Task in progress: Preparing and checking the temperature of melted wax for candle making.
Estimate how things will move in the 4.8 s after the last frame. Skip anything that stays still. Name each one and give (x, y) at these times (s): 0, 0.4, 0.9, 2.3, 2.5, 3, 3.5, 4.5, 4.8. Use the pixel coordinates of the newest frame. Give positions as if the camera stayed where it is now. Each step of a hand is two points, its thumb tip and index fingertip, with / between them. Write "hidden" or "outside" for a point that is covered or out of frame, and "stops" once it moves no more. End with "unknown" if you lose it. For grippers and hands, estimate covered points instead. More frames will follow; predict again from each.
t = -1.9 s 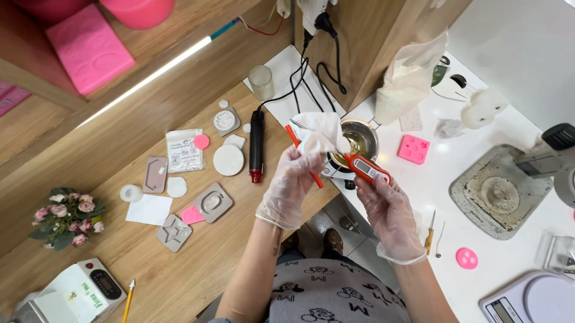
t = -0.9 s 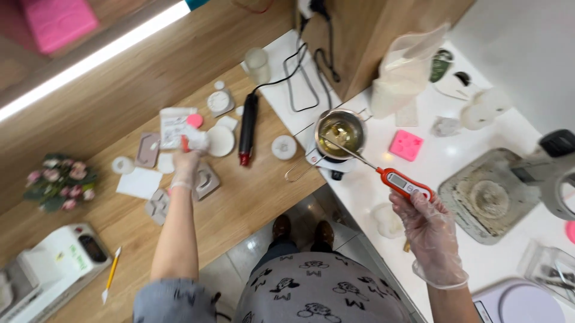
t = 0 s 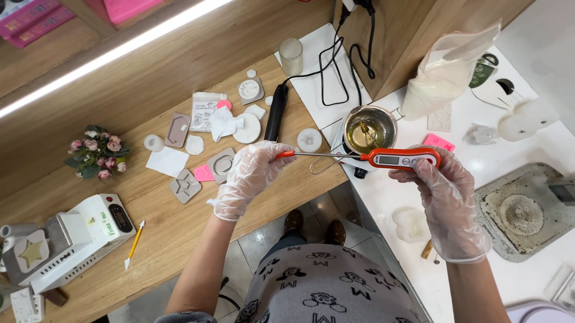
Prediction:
red digital probe thermometer: (397, 159) (377, 173) (452, 192) hidden hidden hidden hidden hidden hidden
thin red probe cover: (283, 154) (328, 166) (430, 144) hidden hidden hidden hidden hidden hidden
left hand: (293, 159)/(288, 155) (327, 165)/(329, 147) (368, 179)/(388, 133) (106, 295)/(89, 286) (79, 320)/(65, 313) outside outside outside outside
right hand: (420, 165)/(416, 154) (385, 176)/(382, 168) (468, 199)/(458, 201) unknown

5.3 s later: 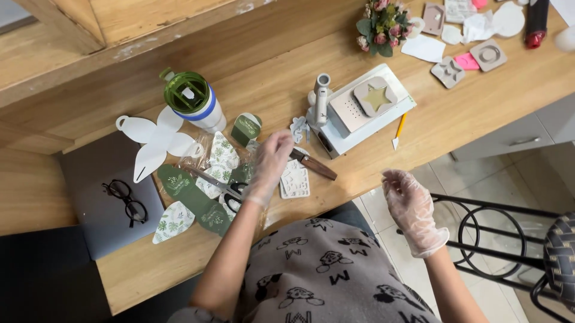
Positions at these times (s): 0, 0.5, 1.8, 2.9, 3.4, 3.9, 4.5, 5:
small gray handheld fan: (322, 99) (325, 95) (315, 100) (302, 145) (310, 154) (322, 179) (453, 176) (462, 177)
left hand: (295, 139)/(292, 135) (335, 112)/(313, 114) (319, 115)/(310, 109) (326, 162)/(306, 150) (338, 170)/(318, 159) (346, 203)/(338, 185) (343, 206)/(346, 194) (354, 126)/(376, 125)
right hand: (385, 184)/(385, 176) (380, 183)/(377, 173) (367, 181)/(363, 172) (317, 165)/(317, 153) (330, 172)/(328, 156) (323, 201)/(328, 169) (442, 182)/(435, 172) (474, 197)/(433, 162)

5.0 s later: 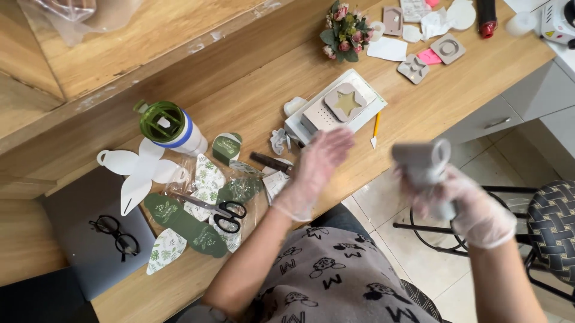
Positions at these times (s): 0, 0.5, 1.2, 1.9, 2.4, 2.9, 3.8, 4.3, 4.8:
small gray handheld fan: (428, 172) (452, 131) (383, 24) (381, 162) (425, 77) (356, 38) (346, 175) (378, 156) (457, 112)
left hand: (321, 132)/(342, 129) (290, 121)/(311, 119) (255, 109)/(276, 103) (252, 105)/(271, 96) (258, 96)/(275, 90) (258, 89)/(276, 83) (242, 97)/(261, 88) (245, 124)/(262, 113) (283, 164)/(297, 147)
right hand: (432, 192)/(395, 161) (455, 143)/(421, 133) (386, 36)/(372, 34) (402, 174)/(375, 171) (424, 80)/(412, 84) (361, 54)/(348, 53) (363, 190)/(338, 172) (386, 183)/(372, 160) (452, 121)/(442, 123)

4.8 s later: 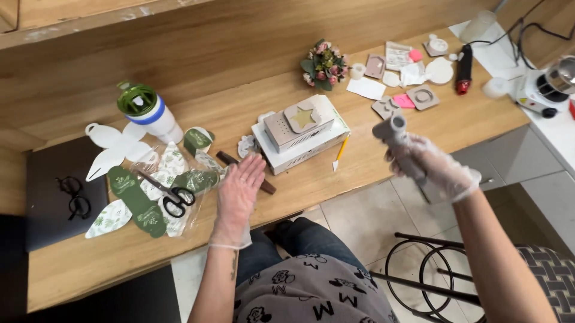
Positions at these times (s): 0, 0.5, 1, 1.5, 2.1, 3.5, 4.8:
small gray handheld fan: (399, 144) (355, 73) (326, 180) (385, 94) (274, 144) (360, 168) (374, 139)
left hand: (231, 165)/(250, 153) (225, 174)/(239, 164) (218, 174)/(233, 164) (213, 179)/(231, 169) (212, 177)/(228, 165) (243, 240)/(227, 205) (233, 237)/(220, 204)
right hand: (392, 151)/(385, 152) (345, 88)/(345, 89) (326, 194)/(316, 175) (379, 95)/(373, 98) (270, 158)/(271, 156) (353, 183)/(353, 175) (367, 154)/(364, 151)

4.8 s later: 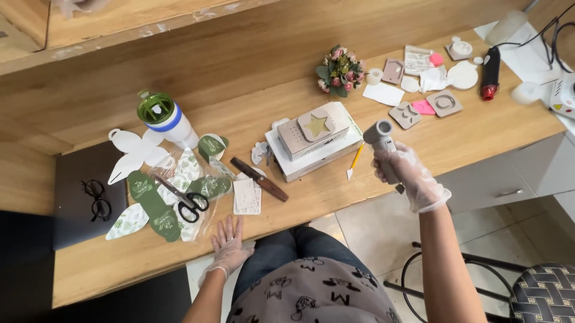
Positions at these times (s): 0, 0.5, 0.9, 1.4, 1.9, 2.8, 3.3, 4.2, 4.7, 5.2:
small gray handheld fan: (384, 144) (376, 156) (376, 116) (301, 143) (336, 192) (332, 172) (313, 174) (383, 177) (367, 190) (361, 189)
right hand: (379, 158)/(375, 156) (372, 166)/(370, 161) (366, 122)/(368, 131) (302, 162)/(300, 142) (334, 209)/(334, 179) (330, 194)/(327, 163) (313, 193)/(308, 167) (364, 195)/(366, 171) (353, 209)/(355, 183) (343, 204)/(344, 184)

